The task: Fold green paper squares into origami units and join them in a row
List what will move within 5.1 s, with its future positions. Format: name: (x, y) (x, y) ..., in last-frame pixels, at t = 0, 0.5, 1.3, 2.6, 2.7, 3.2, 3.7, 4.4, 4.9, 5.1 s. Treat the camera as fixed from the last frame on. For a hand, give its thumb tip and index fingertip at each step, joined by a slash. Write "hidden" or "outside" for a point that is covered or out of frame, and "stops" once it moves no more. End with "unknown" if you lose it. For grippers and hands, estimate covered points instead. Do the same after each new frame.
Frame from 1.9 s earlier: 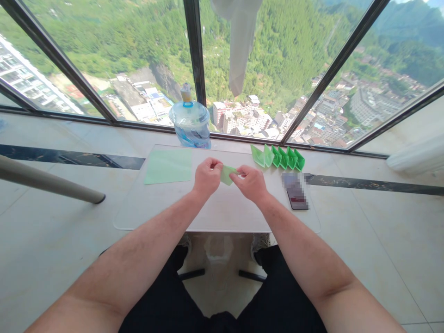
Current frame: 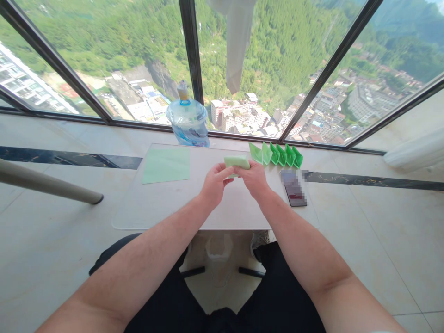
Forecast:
light green folded origami paper: (236, 165) (228, 170) (232, 172) (232, 171) (233, 171) (228, 172) (227, 170) (227, 173) stops
left hand: (235, 169)/(233, 167) (233, 168)/(229, 167) (230, 170)/(225, 171) (227, 164)/(221, 169) (228, 168)/(223, 171) (229, 173)/(222, 174) (230, 171)/(226, 170) (233, 173)/(230, 172) (235, 177)/(231, 178) (234, 173)/(226, 176)
right hand: (232, 168)/(233, 168) (226, 175)/(232, 179) (228, 176)/(232, 178) (230, 176)/(233, 176) (230, 175)/(233, 176) (226, 176)/(233, 179) (232, 170)/(238, 176) (236, 162)/(237, 171) (233, 166)/(233, 173) (233, 165)/(233, 171)

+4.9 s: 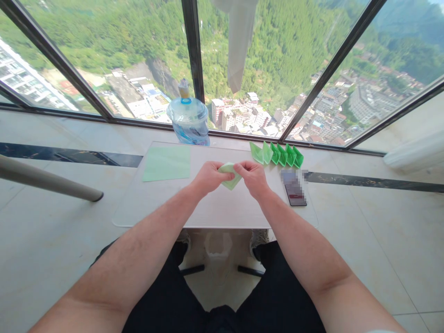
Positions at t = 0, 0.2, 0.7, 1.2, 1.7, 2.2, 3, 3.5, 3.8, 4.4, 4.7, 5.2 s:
left hand: (236, 176)/(231, 177) (234, 172)/(227, 175) (236, 172)/(224, 176) (231, 168)/(225, 173) (231, 171)/(228, 174) (233, 171)/(229, 174) (233, 173)/(233, 174) (237, 173)/(229, 172) (238, 175)/(230, 171) (233, 172)/(225, 167) (232, 173)/(225, 167) (227, 175)/(226, 164)

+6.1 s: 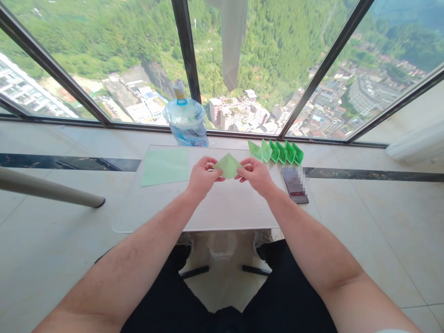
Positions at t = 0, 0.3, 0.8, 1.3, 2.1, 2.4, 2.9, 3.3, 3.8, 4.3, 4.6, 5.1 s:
left hand: (225, 170)/(218, 164) (228, 172)/(221, 169) (234, 176)/(227, 173) (230, 173)/(229, 171) (226, 173)/(228, 166) (227, 173)/(229, 168) (225, 174)/(229, 168) (226, 173)/(230, 167) (222, 173)/(229, 167) (221, 171)/(225, 168) (221, 171)/(222, 169) (230, 170)/(218, 171)
right hand: (235, 169)/(239, 167) (236, 168)/(239, 172) (235, 173)/(241, 176) (238, 173)/(235, 172) (246, 173)/(237, 167) (247, 173)/(237, 168) (248, 175)/(237, 168) (247, 174)/(237, 165) (246, 174)/(236, 170) stops

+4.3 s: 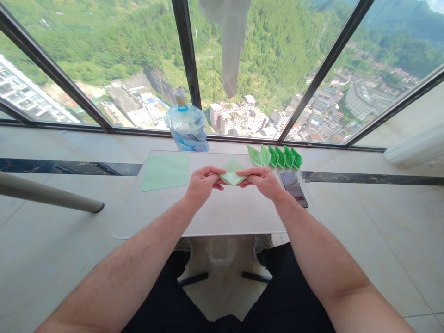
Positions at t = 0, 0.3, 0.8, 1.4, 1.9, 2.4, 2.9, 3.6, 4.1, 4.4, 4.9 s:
left hand: (221, 176)/(225, 173) (221, 176)/(222, 174) (230, 175)/(218, 176) (231, 175)/(225, 173) (228, 173)/(226, 176) (233, 179)/(230, 179) (229, 178)/(226, 178) (233, 176)/(237, 174) (224, 170)/(222, 167) (225, 173)/(221, 172) (230, 176)/(224, 176)
right hand: (244, 178)/(236, 174) (245, 179)/(238, 175) (242, 179)/(237, 179) (231, 175)/(232, 175) (234, 176)/(235, 177) (231, 179)/(237, 182) (234, 177)/(240, 181) (227, 175)/(226, 175) (238, 174)/(239, 178) (237, 172)/(242, 176) (234, 177)/(239, 180)

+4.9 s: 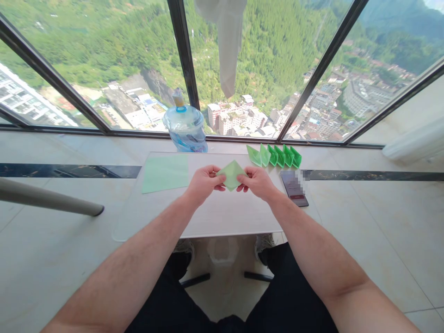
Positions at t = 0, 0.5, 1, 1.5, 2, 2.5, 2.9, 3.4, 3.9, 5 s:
light green folded origami paper: (232, 175) (232, 179) (231, 181) (231, 180) (231, 180) (232, 180) (232, 182) (229, 185) (229, 185) (232, 176)
right hand: (234, 177)/(239, 180) (240, 178)/(233, 174) (241, 180)/(237, 178) (241, 180)/(235, 179) (234, 176)/(236, 178) (235, 176)/(237, 178) (234, 178)/(236, 180) (230, 180)/(233, 183) (231, 180)/(235, 184) (238, 171)/(240, 170)

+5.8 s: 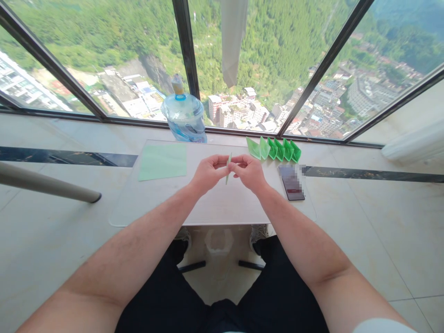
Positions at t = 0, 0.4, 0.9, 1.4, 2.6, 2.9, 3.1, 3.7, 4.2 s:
left hand: (236, 169)/(233, 160) (234, 168)/(234, 159) (227, 169)/(229, 166) (226, 165)/(226, 163) (230, 164)/(227, 152) (230, 161)/(226, 153) (232, 164)/(224, 148) (235, 170)/(229, 169) (235, 174)/(232, 173)

